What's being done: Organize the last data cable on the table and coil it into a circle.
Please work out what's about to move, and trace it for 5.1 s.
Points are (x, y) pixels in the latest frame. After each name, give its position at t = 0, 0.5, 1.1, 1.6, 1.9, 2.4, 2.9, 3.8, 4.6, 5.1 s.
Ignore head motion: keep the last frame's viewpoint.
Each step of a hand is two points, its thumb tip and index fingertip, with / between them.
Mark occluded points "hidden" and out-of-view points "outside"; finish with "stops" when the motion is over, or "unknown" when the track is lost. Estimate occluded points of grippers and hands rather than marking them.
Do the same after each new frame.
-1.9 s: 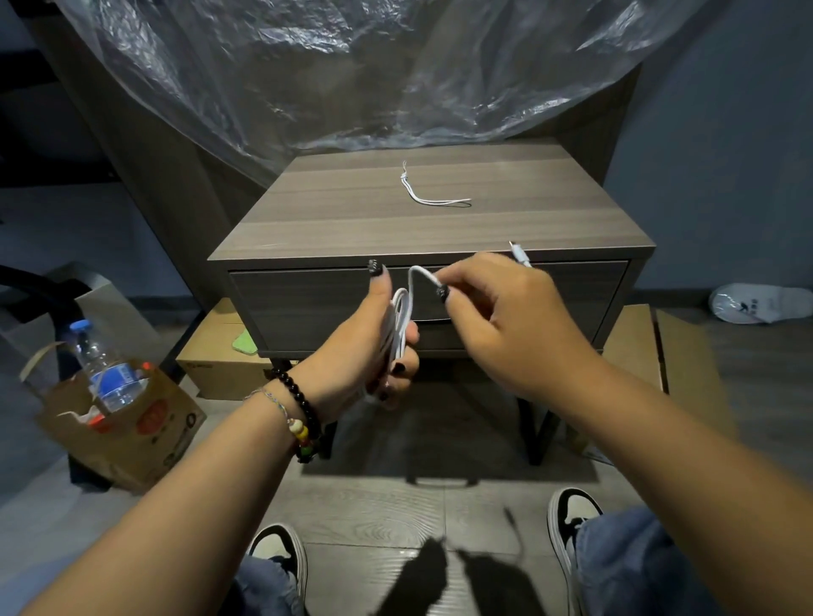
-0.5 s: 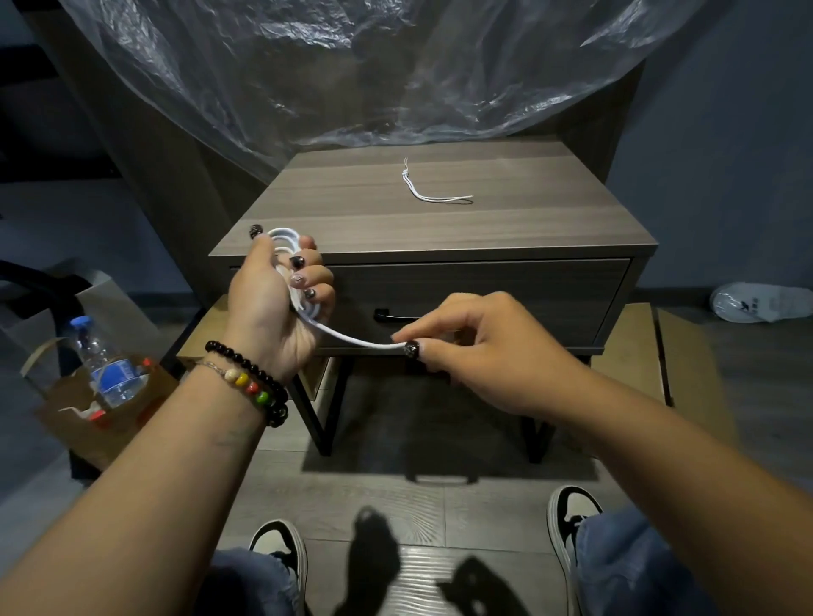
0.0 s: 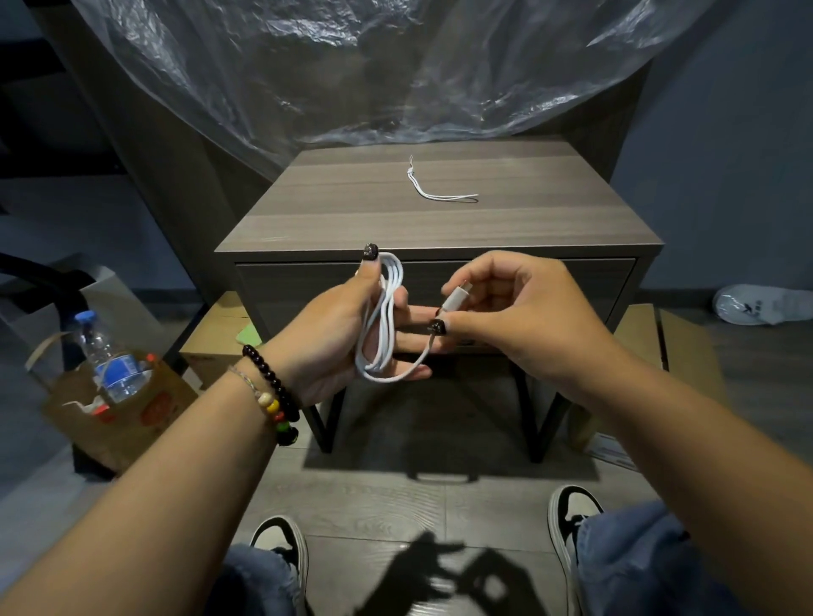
white data cable: (384, 320) (427, 334) (432, 325) (436, 312) (426, 310) (368, 241) (343, 228) (376, 236) (422, 380) (427, 385)
white cord tie: (427, 196) (427, 196) (427, 196) (427, 196) (427, 196) (427, 196) (429, 196) (434, 245) (426, 360) (434, 395)
left hand: (381, 253)/(413, 305) (433, 272)/(483, 321) (406, 273)/(514, 312) (419, 284)/(478, 362) (419, 290)/(464, 347) (362, 227)/(389, 275) (336, 216)/(371, 268) (374, 220)/(405, 270) (438, 362)/(421, 418) (442, 370)/(400, 422)
right hand: (437, 326)/(442, 298) (445, 324)/(445, 287) (436, 336)/(420, 303) (464, 281)/(447, 265) (454, 274)/(436, 262) (443, 210)/(440, 192) (467, 196)/(473, 182) (472, 256)/(454, 247) (432, 342)/(412, 334) (407, 338)/(390, 322)

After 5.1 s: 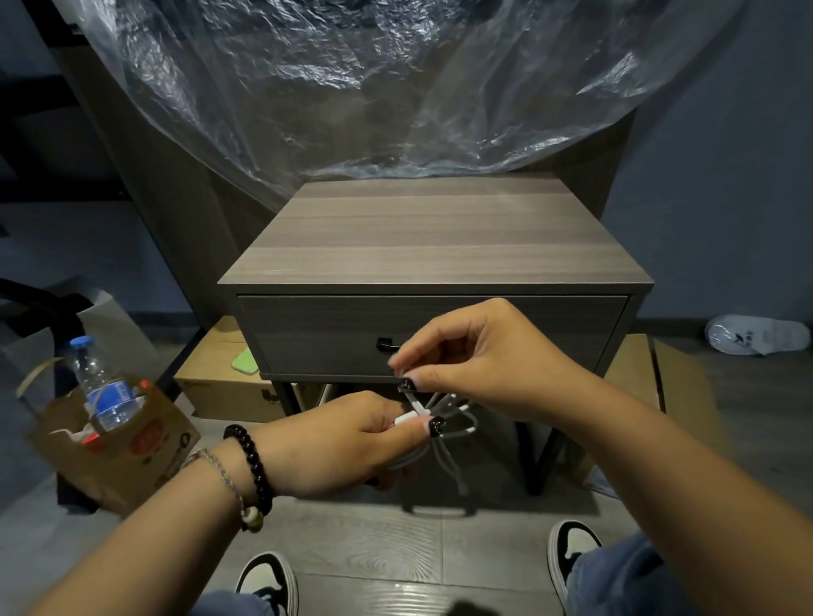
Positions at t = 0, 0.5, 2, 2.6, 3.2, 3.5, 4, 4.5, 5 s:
white data cable: (428, 425) (372, 327) (449, 446) (457, 445) (460, 451) (449, 458) (444, 462) (449, 447) (475, 449)
white cord tie: (434, 434) (365, 318) (426, 392) (444, 401) (432, 432) (421, 432) (429, 431) (458, 411) (481, 400)
left hand: (443, 411)/(401, 463) (376, 312)/(384, 382) (474, 434)/(438, 496) (474, 433)/(437, 499) (473, 437)/(429, 480) (473, 457)/(428, 469) (467, 441)/(432, 470) (476, 450)/(430, 483) (483, 436)/(454, 493)
right hand: (409, 377)/(391, 361) (430, 356)/(439, 412) (438, 390)/(419, 386) (467, 395)/(462, 376) (442, 414)/(454, 400) (435, 412)/(435, 412) (447, 430)/(426, 432) (454, 436)/(471, 428) (495, 408)/(481, 401)

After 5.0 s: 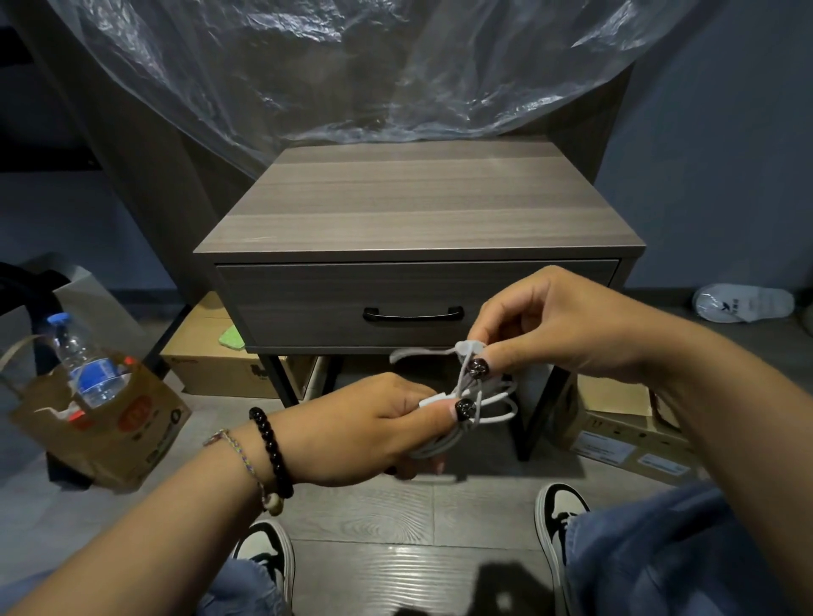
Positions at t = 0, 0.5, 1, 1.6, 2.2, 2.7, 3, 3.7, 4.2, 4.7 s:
white data cable: (460, 413) (468, 425) (512, 425) (434, 310) (385, 289) (371, 259) (364, 266) (447, 340) (452, 344) (439, 326)
white cord tie: (465, 362) (465, 372) (478, 364) (469, 317) (433, 304) (431, 268) (410, 294) (459, 327) (457, 325) (441, 311)
left hand: (467, 399)/(440, 456) (476, 427)/(440, 470) (508, 462)/(496, 426) (435, 315)/(455, 366) (382, 292)/(422, 316) (364, 268)/(399, 285) (363, 291)/(378, 301) (426, 356)/(444, 321) (417, 349)/(440, 323) (398, 329)/(421, 300)
right hand: (480, 371)/(466, 364) (462, 393)/(449, 382) (458, 339)/(459, 335) (486, 315)/(477, 313) (471, 293)/(500, 326) (498, 260)/(517, 294) (458, 299)/(473, 313) (478, 308)/(478, 321) (470, 281)/(467, 302) (461, 276)/(455, 290)

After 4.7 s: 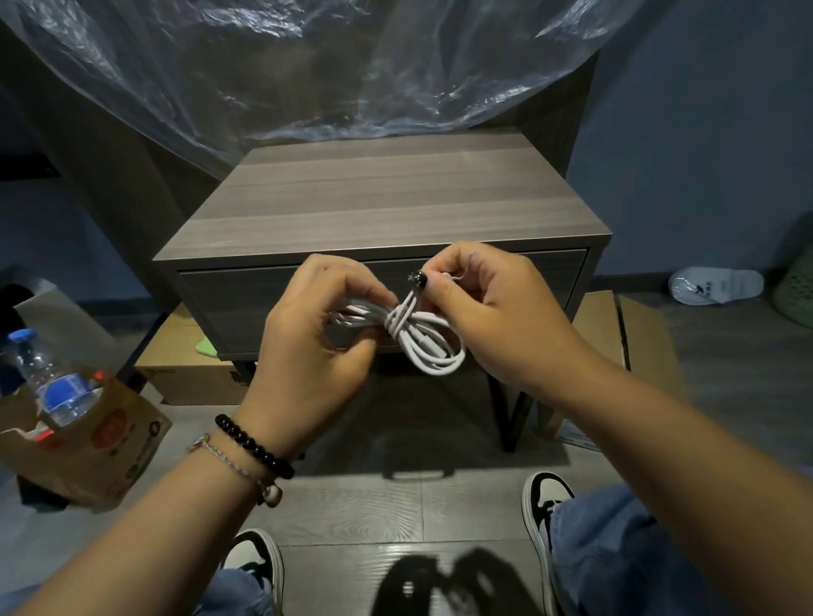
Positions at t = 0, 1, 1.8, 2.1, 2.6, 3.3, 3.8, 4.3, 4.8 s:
white data cable: (404, 325) (387, 340) (400, 326) (399, 317) (399, 323) (421, 354) (456, 327) (500, 310) (471, 279)
white cord tie: (405, 310) (395, 325) (402, 326) (402, 321) (404, 327) (421, 350) (456, 329) (498, 311) (472, 282)
left hand: (364, 331)/(383, 300) (372, 318)/(380, 307) (387, 328)/(381, 267) (371, 295)/(390, 304) (371, 316)/(386, 290) (393, 321)/(409, 296) (448, 292)/(449, 247) (404, 331)/(400, 298) (416, 323)/(386, 245)
right hand: (423, 274)/(418, 288) (400, 308)/(399, 298) (416, 312)/(415, 309) (406, 305)/(417, 306) (411, 298)/(407, 297) (427, 359)/(421, 336) (462, 338)/(450, 322) (489, 317)/(511, 313) (459, 284)/(479, 283)

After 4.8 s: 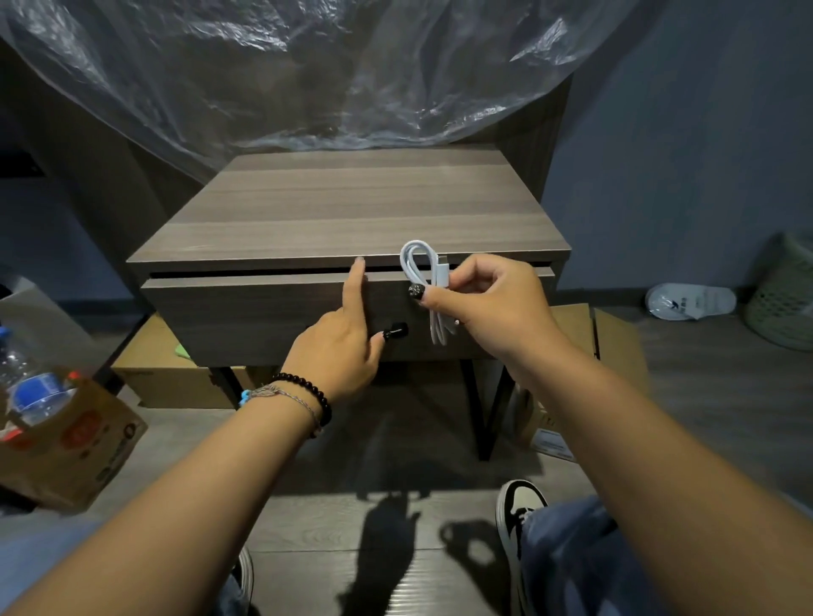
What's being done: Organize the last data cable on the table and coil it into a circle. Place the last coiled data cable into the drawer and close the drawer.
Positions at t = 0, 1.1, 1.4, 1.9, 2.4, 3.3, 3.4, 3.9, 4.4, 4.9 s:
white data cable: (431, 290) (361, 309) (378, 343) (355, 368) (335, 330) (386, 333) (386, 340) (322, 325) (310, 288) (286, 273)
white cord tie: (432, 292) (361, 314) (378, 343) (354, 368) (373, 352) (391, 337) (389, 342) (322, 333) (321, 314) (303, 284)
wooden drawer with black handle: (356, 319) (312, 430) (320, 467) (322, 481) stops
left hand: (383, 330)/(356, 254) (289, 380)/(272, 360) (273, 365)/(263, 347) (264, 328)/(271, 331) (290, 346)/(289, 343) (285, 319)/(295, 319) (286, 320)/(298, 318) (307, 328)/(315, 274) (286, 287)/(289, 288) (267, 269)/(268, 278)
right hand: (418, 294)/(439, 294) (369, 302)/(365, 311) (385, 332)/(375, 345) (358, 353)/(351, 369) (332, 342)/(330, 347) (414, 323)/(406, 332) (410, 329)/(405, 336) (353, 325)/(346, 327) (363, 263)/(358, 287) (331, 301)/(303, 317)

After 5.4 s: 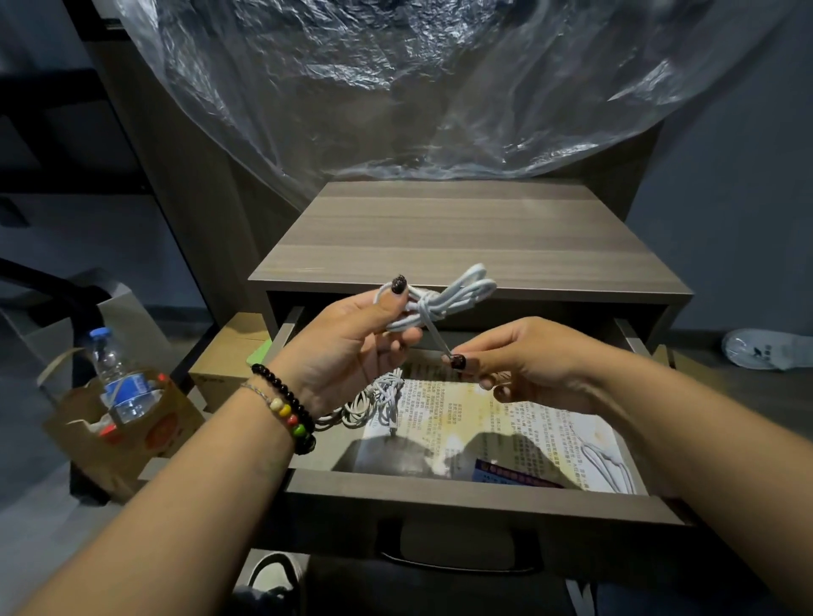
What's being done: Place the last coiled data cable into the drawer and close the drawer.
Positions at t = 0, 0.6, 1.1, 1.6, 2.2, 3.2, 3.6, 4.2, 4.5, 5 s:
white data cable: (432, 304) (449, 349) (412, 310) (426, 295) (415, 309) (411, 328) (404, 333) (401, 322) (395, 330) (443, 359)
white cord tie: (433, 329) (447, 337) (418, 311) (426, 299) (422, 311) (417, 328) (409, 337) (415, 339) (406, 344) (443, 353)
left hand: (406, 289)/(428, 300) (437, 336)/(436, 333) (398, 299)/(389, 308) (399, 307)/(412, 283) (413, 319)/(440, 319) (409, 310)/(414, 312) (398, 316)/(404, 315) (416, 324)/(383, 329) (412, 320)/(380, 329) (398, 323)/(381, 333)
right hand: (456, 376)/(443, 373) (447, 304)/(442, 299) (446, 321)/(447, 323) (453, 322)/(443, 301) (441, 323)/(438, 296) (455, 339)/(435, 325) (464, 346)/(438, 346) (428, 342)/(427, 314) (412, 354)/(411, 327) (453, 369)/(448, 354)

